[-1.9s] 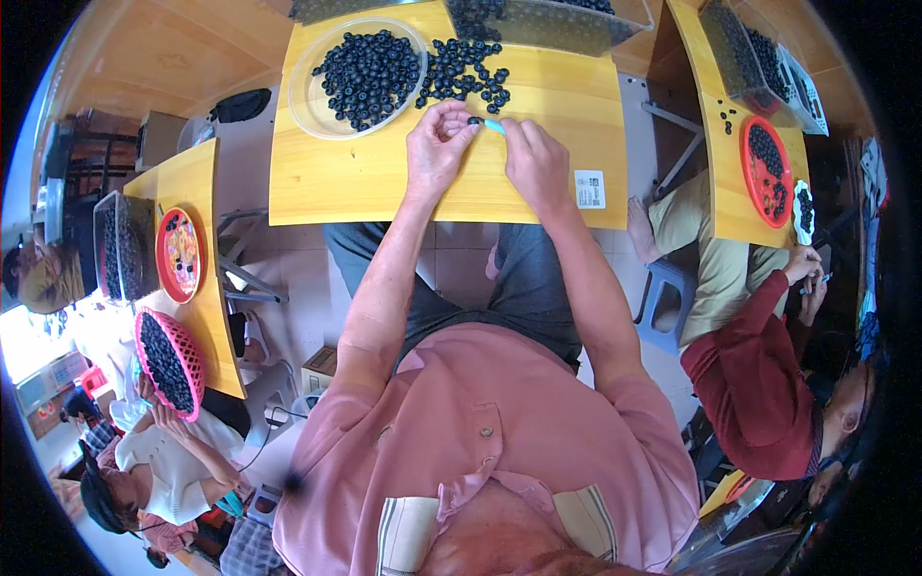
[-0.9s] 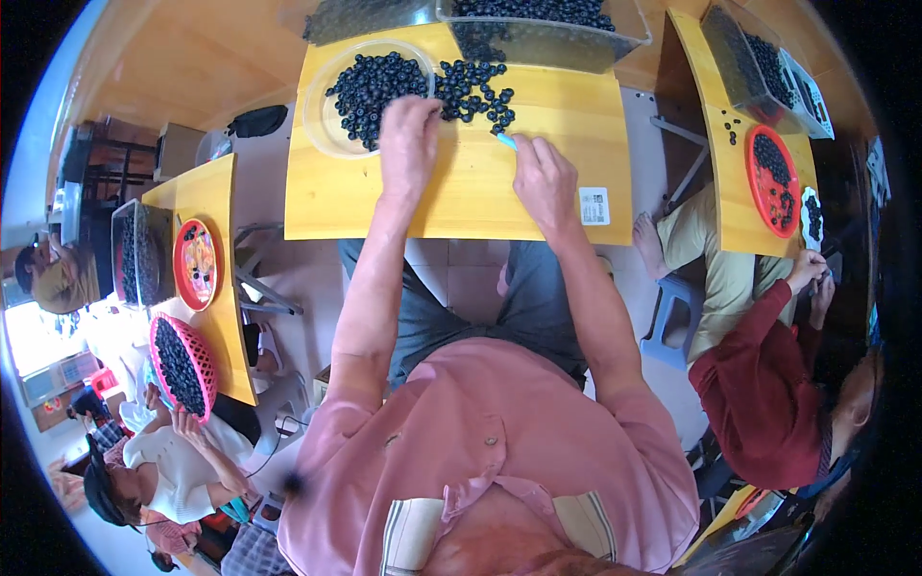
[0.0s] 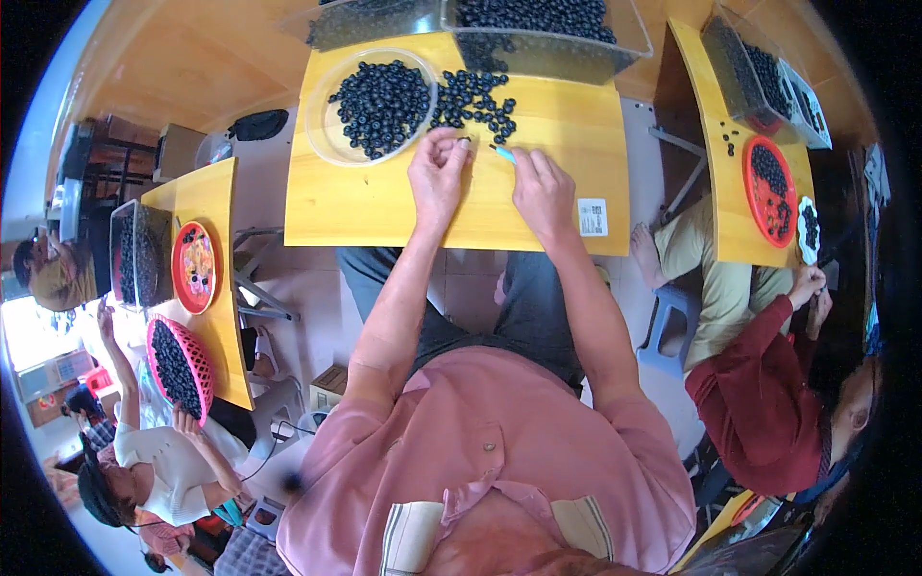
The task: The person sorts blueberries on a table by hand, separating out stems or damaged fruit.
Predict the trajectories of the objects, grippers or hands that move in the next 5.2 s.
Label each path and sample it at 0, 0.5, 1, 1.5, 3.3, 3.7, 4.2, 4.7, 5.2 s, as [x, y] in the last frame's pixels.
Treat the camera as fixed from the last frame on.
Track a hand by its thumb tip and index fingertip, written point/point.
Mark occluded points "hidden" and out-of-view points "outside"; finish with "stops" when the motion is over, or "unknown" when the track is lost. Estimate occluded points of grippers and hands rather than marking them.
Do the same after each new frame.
small teal pick tool: [506, 154] [507, 154] [514, 151] [499, 158] [525, 143] [511, 147] [504, 152] [504, 150] [513, 143]
blueberry: [465, 140] [465, 143] [481, 147] [483, 152] hidden hidden hidden hidden hidden
blueberry: hidden hidden hidden hidden [487, 140] [481, 141] [489, 145] [489, 145] [447, 133]
left hand: [463, 142]/[460, 137] [471, 147]/[471, 135] [483, 152]/[477, 135] [487, 157]/[479, 136] [496, 143]/[486, 136] [488, 147]/[483, 133] [492, 150]/[486, 127] [493, 149]/[484, 131] [447, 141]/[442, 133]
right hand: [524, 167]/[515, 152] [524, 167]/[516, 153] [524, 157]/[522, 145] [514, 165]/[509, 153] [531, 152]/[532, 141] [526, 158]/[523, 147] [523, 165]/[515, 151] [522, 165]/[515, 149] [528, 158]/[524, 144]

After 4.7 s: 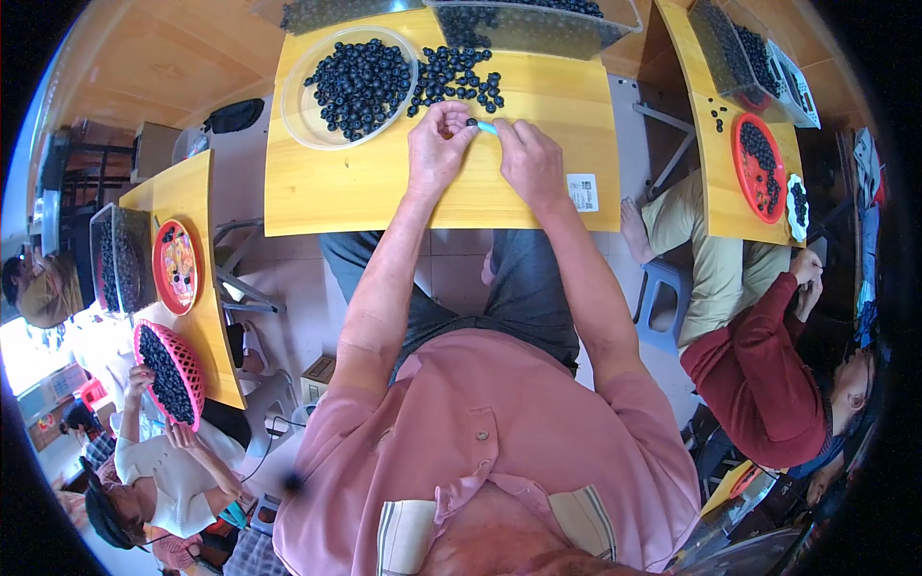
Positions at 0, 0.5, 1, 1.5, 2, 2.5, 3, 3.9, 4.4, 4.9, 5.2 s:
small teal pick tool: [487, 127] [496, 120] [502, 119] [498, 119] [496, 123] [487, 129] [487, 128] [500, 119] stops
blueberry: [471, 122] [428, 111] hidden hidden hidden hidden hidden hidden hidden hidden hidden
blueberry: hidden hidden hidden [458, 109] [467, 120] [471, 123] [471, 122] hidden hidden hidden hidden
blueberry: hidden hidden hidden hidden hidden hidden hidden hidden [467, 103] [456, 115] [450, 123]
left hand: [475, 126]/[466, 108] [428, 120]/[423, 111] [466, 99]/[463, 88] [463, 112]/[462, 103] [471, 125]/[464, 115] [474, 128]/[466, 110] [476, 129]/[467, 110] [420, 89]/[421, 73] [470, 105]/[467, 96] [455, 119]/[455, 115] [460, 123]/[456, 117]

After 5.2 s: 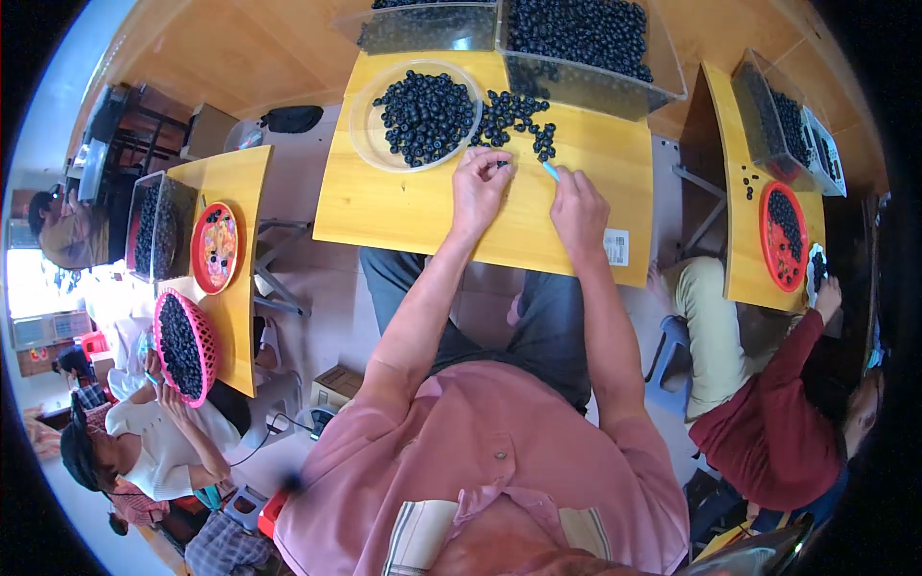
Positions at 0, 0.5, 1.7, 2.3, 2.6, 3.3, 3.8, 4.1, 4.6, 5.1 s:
small teal pick tool: [552, 171] [548, 171] [534, 178] [532, 177] [541, 169] [554, 167] [551, 168] [548, 169] [533, 177] [531, 179]
blueberry: hidden hidden hidden hidden hidden hidden [490, 159] [494, 163] [517, 172] [518, 173]
left hand: [511, 166]/[507, 160] [508, 166]/[506, 156] [519, 175]/[513, 158] [519, 175]/[511, 159] [518, 176]/[509, 161] [478, 143]/[478, 130] [495, 165]/[490, 152] [499, 165]/[494, 156] [521, 178]/[514, 160] [520, 180]/[513, 158]

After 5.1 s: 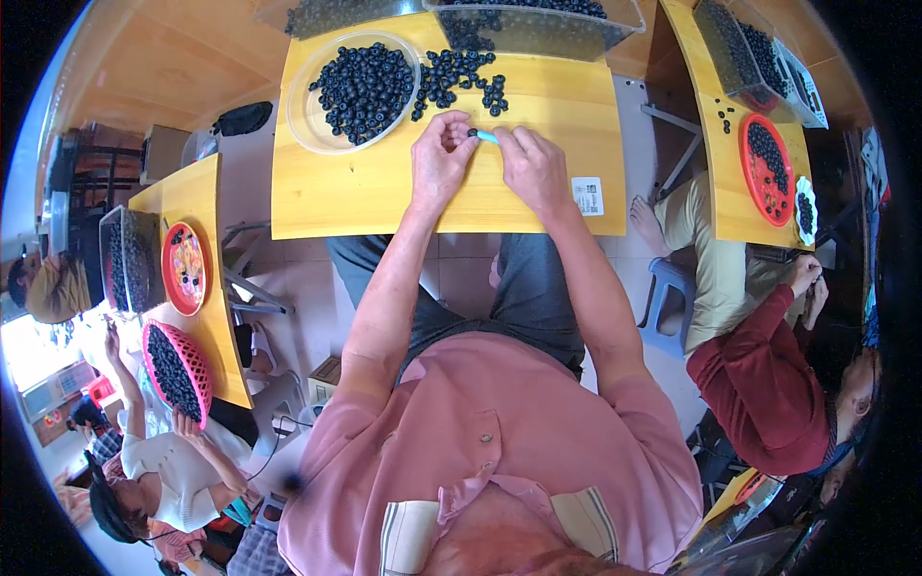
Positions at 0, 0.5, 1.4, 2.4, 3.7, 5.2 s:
small teal pick tool: [487, 137] [495, 127] [494, 127] [496, 126] [495, 126] [511, 121]
blueberry: hidden hidden [452, 112] [467, 125] [470, 127] hidden
bunch of loose blueberries: [458, 81] [458, 81] [458, 81] [458, 81] [458, 81] [450, 101]
left hand: [477, 139]/[465, 117] [474, 137]/[461, 119] [450, 120]/[442, 110] [473, 129]/[465, 112] [477, 132]/[462, 119] [460, 122]/[458, 106]
right hand: [508, 148]/[500, 133] [515, 140]/[507, 128] [516, 140]/[507, 126] [515, 140]/[508, 125] [515, 140]/[509, 127] [520, 131]/[520, 120]

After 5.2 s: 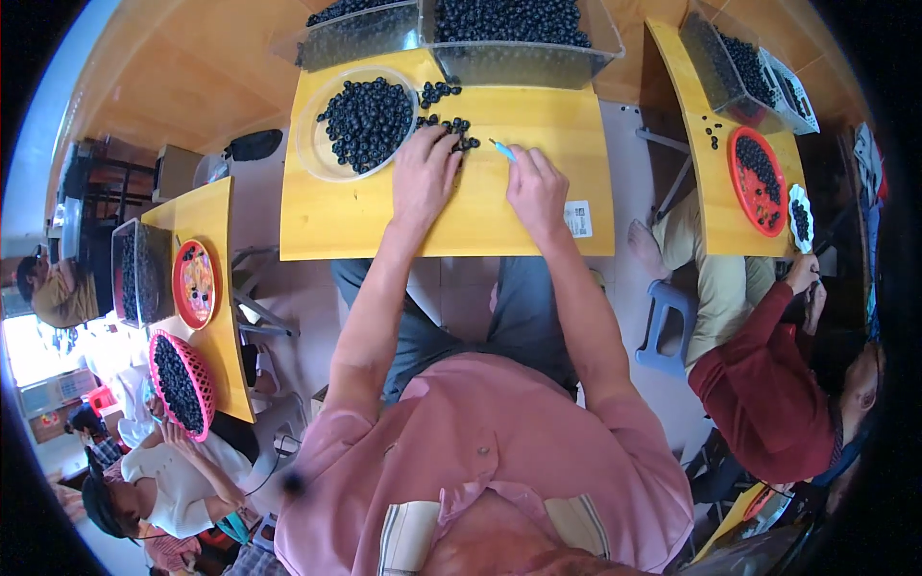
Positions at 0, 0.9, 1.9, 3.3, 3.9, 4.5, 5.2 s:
small teal pick tool: [504, 151] [498, 169] [489, 179] stops
blueberry: hidden [422, 175] [475, 174] hidden hidden hidden hidden
blueberry: hidden hidden hidden hidden [451, 163] [465, 169] [473, 174]
left hand: [457, 153]/[454, 138] [426, 176]/[413, 171] [477, 178]/[469, 159] [455, 172]/[445, 162] [458, 172]/[448, 163] [469, 175]/[462, 159] [477, 178]/[466, 159]
right hand: [513, 160]/[512, 149] [507, 179]/[503, 168] stops

